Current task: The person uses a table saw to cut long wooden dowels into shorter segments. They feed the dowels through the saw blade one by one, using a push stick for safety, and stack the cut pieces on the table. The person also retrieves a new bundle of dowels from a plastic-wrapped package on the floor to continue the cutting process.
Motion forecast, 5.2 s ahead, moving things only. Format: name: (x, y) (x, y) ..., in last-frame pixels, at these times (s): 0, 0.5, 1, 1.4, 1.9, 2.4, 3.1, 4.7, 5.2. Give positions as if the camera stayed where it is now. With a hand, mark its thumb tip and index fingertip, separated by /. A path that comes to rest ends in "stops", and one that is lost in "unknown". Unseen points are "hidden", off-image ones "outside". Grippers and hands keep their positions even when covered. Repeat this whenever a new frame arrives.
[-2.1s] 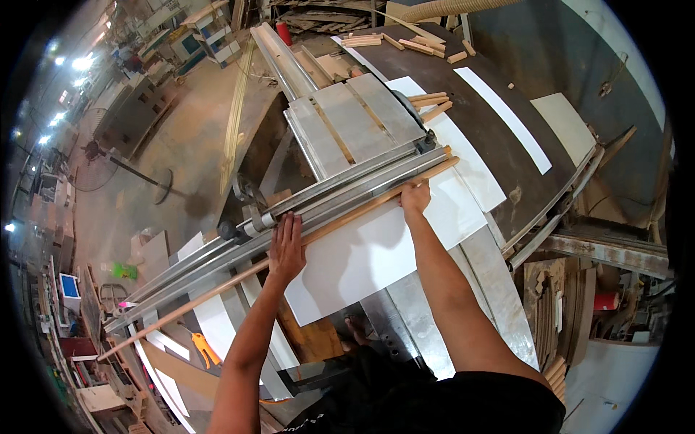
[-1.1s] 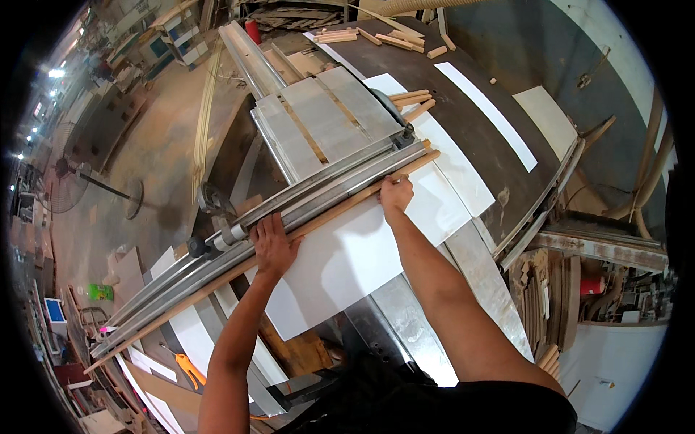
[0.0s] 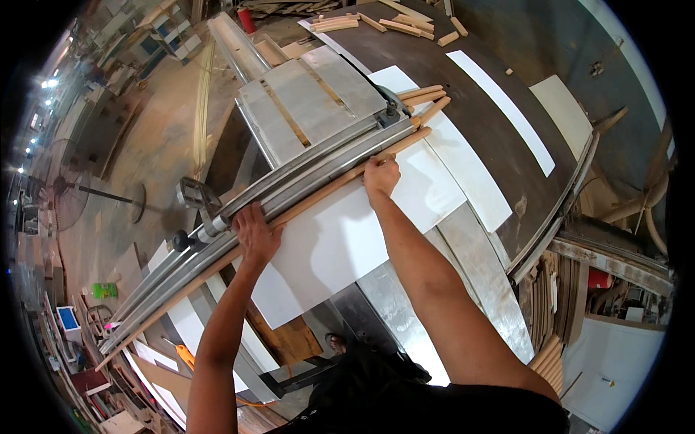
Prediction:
long wooden dowel: (276, 222) (276, 222) (275, 221) (274, 220) (265, 224) (257, 234) (259, 245) (56, 341) hidden
left hand: (279, 227)/(256, 202) (281, 225)/(256, 201) (279, 223)/(255, 199) (277, 223)/(255, 199) (278, 218)/(256, 197) (283, 217)/(262, 199) (297, 246)/(271, 224) unknown
right hand: (375, 157)/(379, 162) (372, 159)/(378, 161) (370, 157)/(376, 159) (367, 157)/(374, 159) (367, 152)/(376, 154) (375, 150)/(380, 155) (414, 141)/(440, 139) (418, 82)/(436, 64) unknown

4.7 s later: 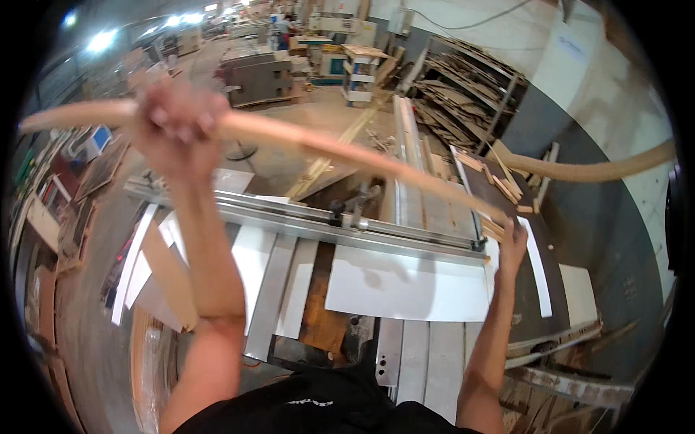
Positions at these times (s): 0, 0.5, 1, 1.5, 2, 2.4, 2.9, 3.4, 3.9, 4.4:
long wooden dowel: (293, 137) (332, 128) (515, 117) (499, 213) (431, 278) (433, 292) (452, 282) (465, 278) (453, 276) (466, 265)
metal flip stop: (358, 204) (358, 204) (358, 204) (358, 204) (358, 204) (358, 204) (358, 204) (351, 200) (346, 236) (347, 237)
right hand: (503, 219)/(511, 218) (495, 235)/(518, 207) (650, 151)/(643, 138) (513, 207)/(514, 205) (456, 271)/(456, 279) (458, 295)/(476, 292) (451, 287)/(460, 278) (464, 282)/(482, 276) (467, 280)/(480, 274) (465, 275)/(481, 269)

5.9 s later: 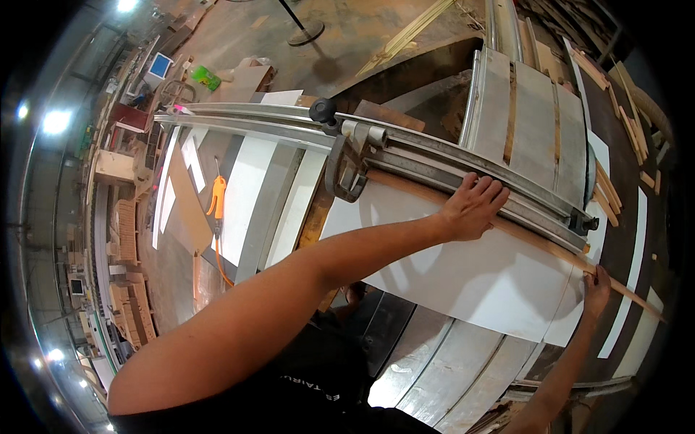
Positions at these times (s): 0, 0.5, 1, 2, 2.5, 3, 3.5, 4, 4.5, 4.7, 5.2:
long wooden dowel: (548, 247) (549, 248) (564, 251) stops
sliding saw table with metal fence: (443, 171) (443, 171) (466, 179) (470, 177) (473, 177) stops
left hand: (490, 227)/(505, 192) (517, 244)/(525, 203) (509, 235)/(518, 193) (507, 230)/(518, 189) stops

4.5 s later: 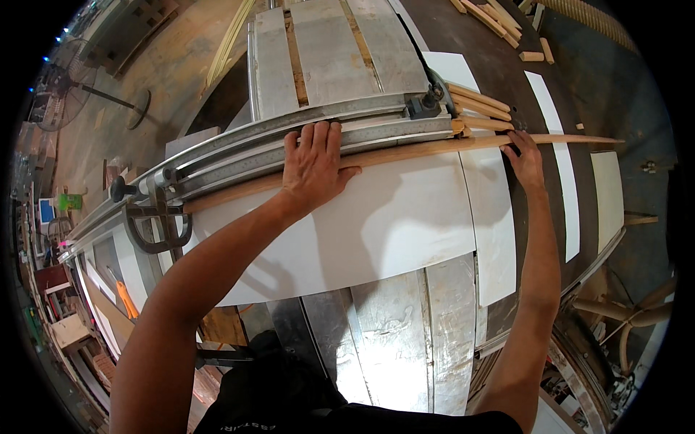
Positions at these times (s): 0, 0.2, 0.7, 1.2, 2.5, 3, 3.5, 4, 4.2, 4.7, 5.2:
long wooden dowel: (444, 145) (444, 145) (444, 145) (459, 144) (548, 174) (535, 202) (509, 195) (404, 174) (386, 174) (398, 161) (393, 161)
cut wooden dowel segment: hidden hidden hidden hidden (317, 168) (317, 169) (322, 173) (356, 252) (358, 264) stops
sliding saw table with metal fence: (275, 150) (274, 148) (274, 148) (274, 148) (270, 151) (241, 162) (229, 168) (219, 168) stops
left hand: (356, 171)/(335, 124) (355, 171)/(335, 124) (356, 171)/(334, 124) (356, 171)/(335, 124) (357, 165)/(337, 122) (353, 172)/(345, 130) (332, 197)/(329, 168) (370, 266)/(372, 253) (360, 282)/(364, 264) (325, 185)/(307, 138) (309, 181)/(300, 139)
right hand: (504, 147)/(511, 131) (505, 147)/(511, 131) (505, 146)/(511, 131) (505, 147)/(511, 132) (516, 198)/(522, 177) (489, 245)/(492, 220) (469, 229)/(479, 199) (309, 216)/(324, 189) (281, 204)/(293, 183) (508, 164)/(514, 143) (508, 152)/(510, 139)

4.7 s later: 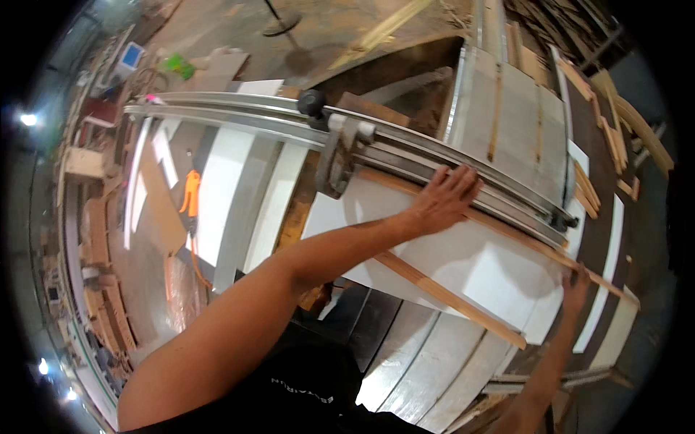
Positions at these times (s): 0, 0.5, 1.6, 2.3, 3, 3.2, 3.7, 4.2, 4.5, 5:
long wooden dowel: (510, 232) (508, 230) (521, 234) (527, 232) (528, 232) (528, 232) (530, 233) (599, 280) (594, 293) (592, 292)
sliding saw table with metal fence: (429, 165) (429, 165) (476, 178) (478, 181) (476, 179) (475, 180) (474, 180) (474, 180) (467, 177) (456, 172)
left hand: (466, 222)/(482, 183) (459, 212)/(478, 180) (510, 238)/(522, 200) (510, 235)/(523, 197) (512, 235)/(523, 197) (512, 235)/(523, 196) (512, 234)/(524, 196) (512, 234)/(525, 198) stops
right hand: (569, 278)/(582, 265) (574, 269)/(581, 260) (574, 267)/(584, 260) (576, 264)/(585, 256) (577, 264)/(586, 257) (576, 264)/(586, 257) (577, 265)/(586, 257) (575, 273)/(585, 265) (569, 298)/(580, 287) (560, 305)/(571, 289)

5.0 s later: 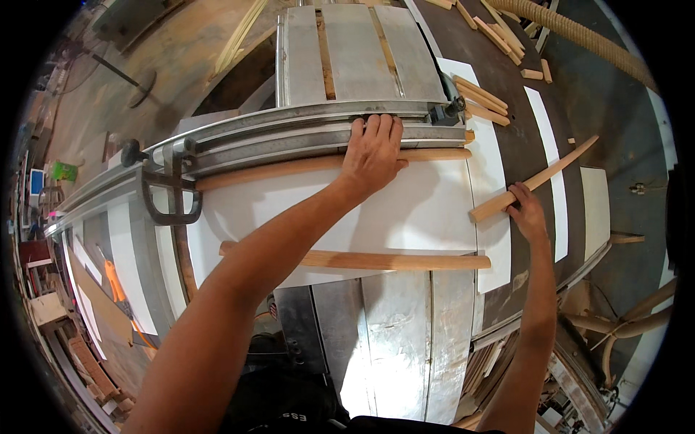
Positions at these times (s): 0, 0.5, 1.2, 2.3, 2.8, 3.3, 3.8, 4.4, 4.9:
long wooden dowel: (539, 179) (540, 204) (409, 176) (385, 166) (395, 164) (404, 163) stops
cut wooden dowel segment: (358, 260) (358, 260) (364, 264) (360, 277) stops
cut wooden dowel segment: (331, 163) (336, 161) (365, 238) (359, 257) stops
sliding saw table with metal fence: (288, 135) (274, 141) (264, 144) (264, 144) (264, 144) (300, 134) stops
left hand: (403, 163)/(398, 122) (357, 196)/(355, 160) (348, 276)/(351, 249) (313, 175)/(315, 136) (401, 172)/(392, 127) (397, 171)/(386, 126) (393, 171)/(383, 125) stops
right hand: (509, 209)/(512, 188) (509, 240)/(518, 212) (311, 193)/(327, 177) (505, 167)/(506, 155) (496, 168)/(502, 155) (494, 167)/(505, 151) (500, 165)/(508, 153) stops

